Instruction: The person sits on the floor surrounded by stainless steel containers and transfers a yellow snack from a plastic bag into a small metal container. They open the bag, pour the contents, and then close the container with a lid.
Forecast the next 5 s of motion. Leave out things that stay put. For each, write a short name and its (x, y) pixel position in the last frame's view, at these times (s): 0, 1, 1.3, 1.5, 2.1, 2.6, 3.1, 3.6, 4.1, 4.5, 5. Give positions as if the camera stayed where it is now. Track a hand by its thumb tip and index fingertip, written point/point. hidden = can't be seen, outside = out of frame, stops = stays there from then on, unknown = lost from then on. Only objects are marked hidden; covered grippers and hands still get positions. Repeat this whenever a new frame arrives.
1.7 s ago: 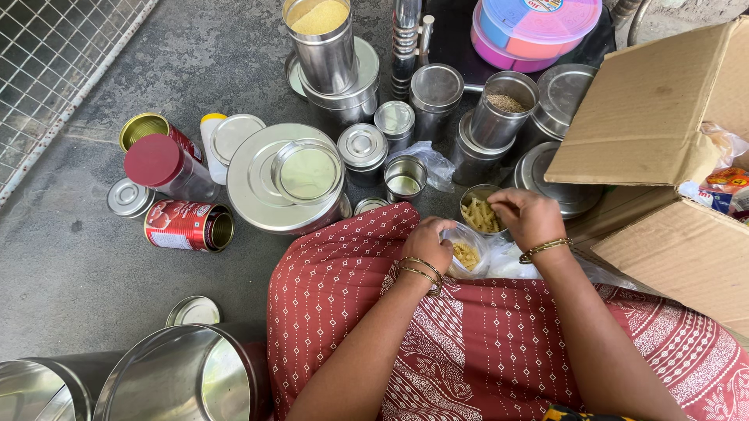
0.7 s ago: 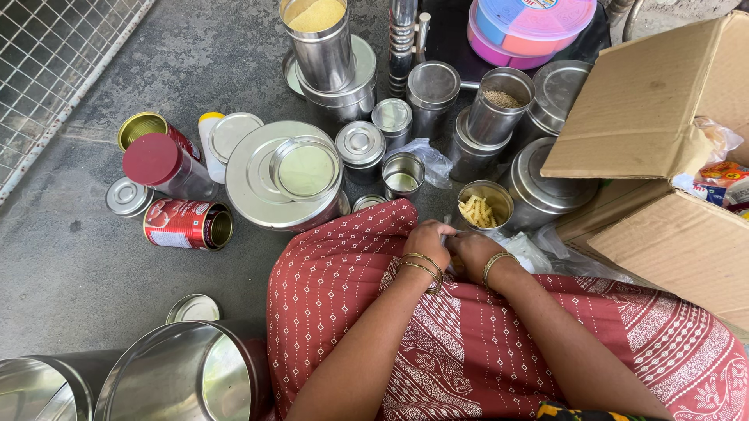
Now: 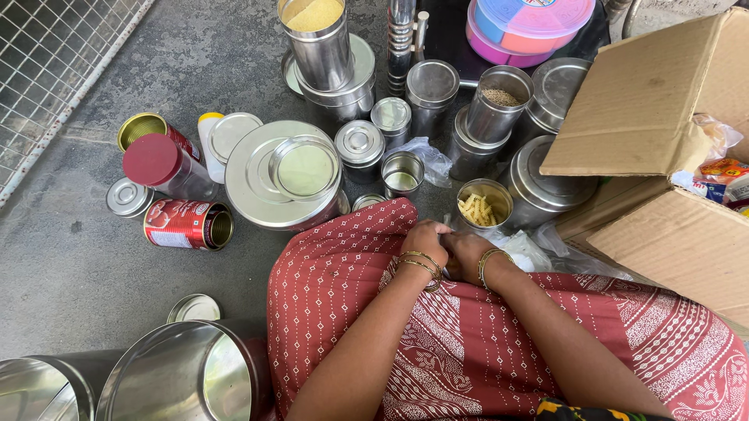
clear plastic bag of yellow snack sticks: (448, 253) (450, 253) (461, 251) (462, 250) (451, 244) (443, 239) (440, 241) (439, 238) (439, 241) (449, 250) (460, 248)
left hand: (436, 247)/(448, 232) (438, 250)/(446, 235) (437, 245)/(447, 228) (439, 245)/(447, 227) (440, 242)/(449, 227) (434, 253)/(424, 226) (433, 254)/(428, 238) (433, 242)/(430, 235) (431, 246)/(430, 236) (441, 243)/(435, 230) (438, 241)/(439, 228)
right hand: (447, 268)/(446, 246) (453, 261)/(452, 255) (471, 234)/(470, 226) (484, 208)/(486, 192) (454, 262)/(450, 251) (447, 262)/(438, 242) (444, 262)/(442, 244) (444, 255)/(438, 237) (443, 255)/(440, 239) (449, 249)/(446, 236) (485, 204)/(490, 187)

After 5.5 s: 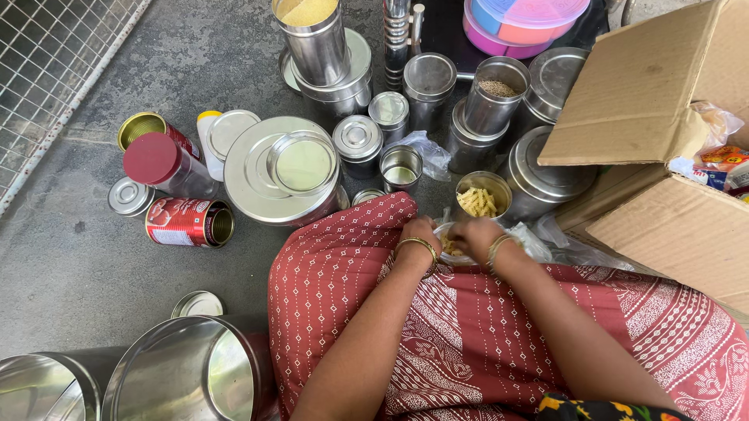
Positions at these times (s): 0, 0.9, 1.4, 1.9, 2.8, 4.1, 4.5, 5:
right hand: (452, 243)/(449, 235) (441, 249)/(438, 232) (440, 254)/(441, 234) (444, 244)/(443, 236) (452, 244)/(447, 236) (450, 250)/(445, 241) (448, 253)/(444, 238) (457, 245)/(450, 239)

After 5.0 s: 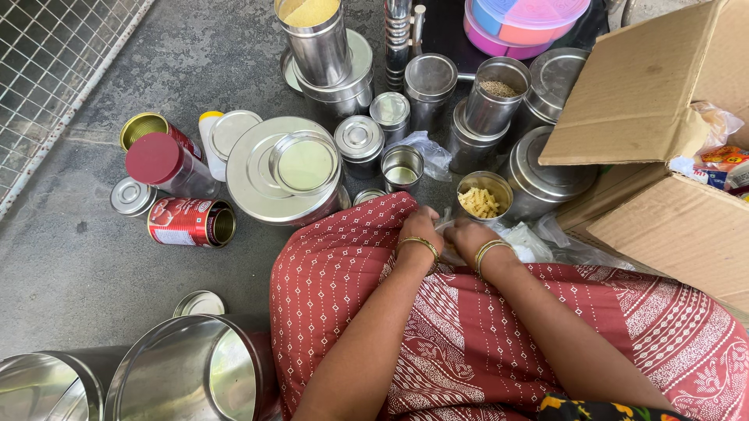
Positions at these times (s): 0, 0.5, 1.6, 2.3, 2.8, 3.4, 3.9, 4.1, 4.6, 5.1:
clear plastic bag of yellow snack sticks: (446, 240) (461, 245) (447, 240) (445, 238) (444, 238) (456, 250) (450, 247) (453, 247) (447, 233) (446, 222)
left hand: (435, 233)/(435, 217) (435, 230)/(448, 223) (434, 235)/(441, 223) (435, 236)/(439, 226) (432, 240)/(437, 228) (443, 245)/(433, 232) (434, 245)/(430, 228) (433, 246)/(428, 232) (432, 219)/(429, 220) (422, 211)/(427, 210)
right hand: (458, 246)/(451, 240) (485, 201)/(487, 190) (446, 254)/(437, 236) (445, 257)/(436, 238) (447, 256)/(440, 246) (488, 206)/(484, 190) (465, 259)/(461, 253) (467, 252)/(469, 247) (461, 228)/(459, 219) (467, 212)/(466, 202)

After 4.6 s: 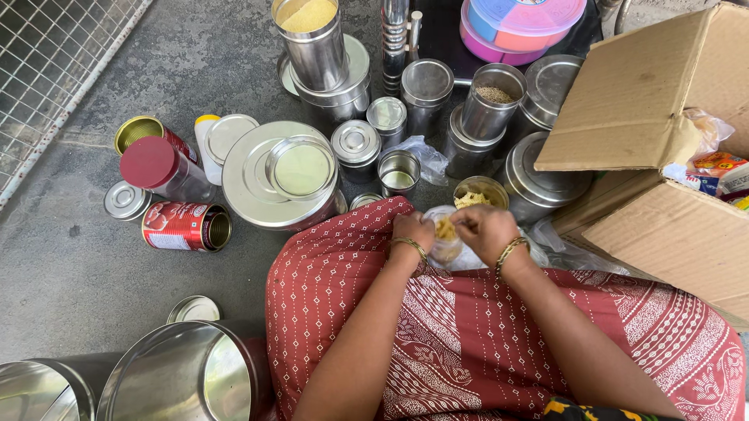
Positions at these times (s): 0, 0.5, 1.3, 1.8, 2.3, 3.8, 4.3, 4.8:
clear plastic bag of yellow snack sticks: (444, 233) (442, 222) (456, 220) (447, 217) stops
left hand: (428, 219)/(425, 220) (418, 211)/(424, 209) (451, 227)/(439, 199) (436, 214)/(436, 195) (441, 202)/(438, 198) (430, 197)/(437, 209) (419, 194)/(427, 204) (416, 191)/(431, 201)
right hand: (457, 227)/(455, 219) (463, 211)/(463, 202) (468, 205)/(473, 197) (466, 205)/(473, 186) (456, 229)/(456, 207) (464, 219)/(455, 202) (487, 194)/(484, 183) (477, 209)/(477, 200)

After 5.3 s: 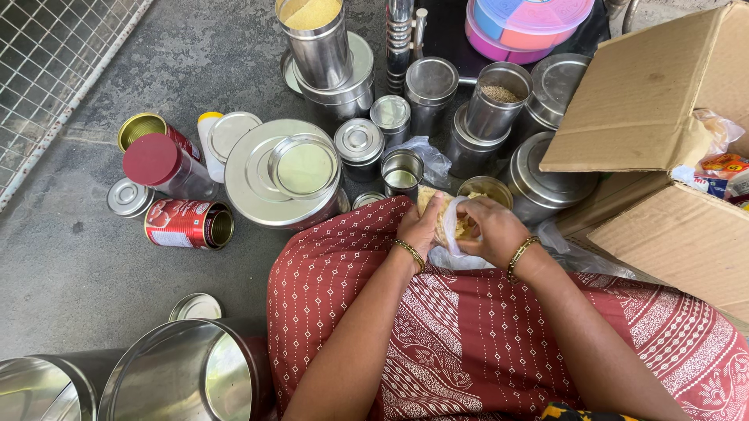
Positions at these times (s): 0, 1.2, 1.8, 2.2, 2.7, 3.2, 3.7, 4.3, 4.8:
clear plastic bag of yellow snack sticks: (445, 219) (451, 220) (450, 213) (446, 207) (430, 196) (423, 190) (421, 187) (427, 189) (425, 195)
left hand: (438, 193)/(446, 204) (444, 194)/(453, 207) (434, 191)/(441, 201) (422, 187)/(434, 193) (404, 182)/(415, 181) (393, 179)/(404, 178) (389, 178)/(397, 175) (388, 176)/(404, 176) (398, 177)/(416, 185)
right hand: (458, 245)/(459, 211) (465, 227)/(464, 204) (468, 213)/(463, 194) (488, 197)/(484, 181) (479, 201)/(478, 187) (463, 224)/(462, 212) (449, 224)/(445, 218) (458, 190)/(459, 189) (425, 222)/(421, 193)

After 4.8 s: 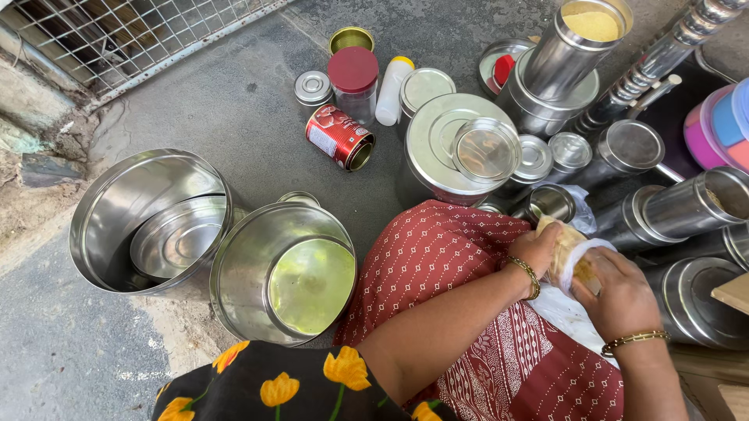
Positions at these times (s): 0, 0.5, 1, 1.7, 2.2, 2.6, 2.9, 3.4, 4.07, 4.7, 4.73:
clear plastic bag of yellow snack sticks: (570, 255) (558, 242) (552, 237) (542, 227) (543, 227) (557, 233) (563, 234) (567, 232) (559, 222) stops
left hand: (556, 223)/(565, 241) (545, 215)/(549, 225) (545, 214)/(535, 221) (512, 200)/(511, 209) (516, 199)/(512, 206) (554, 210)/(552, 209) (566, 218)/(563, 212) (567, 220)/(566, 212) (549, 206)/(548, 202) (545, 205)/(539, 203) (545, 205)/(539, 203)
right hand: (571, 281)/(588, 253) (565, 271)/(573, 249) (569, 261)/(577, 242) (605, 259)/(609, 246) (582, 268)/(587, 253) (582, 255)/(590, 239) (581, 256)/(582, 244) (582, 257)/(578, 246) (584, 259)/(588, 248) (552, 283)/(560, 273) (553, 283)/(559, 273)

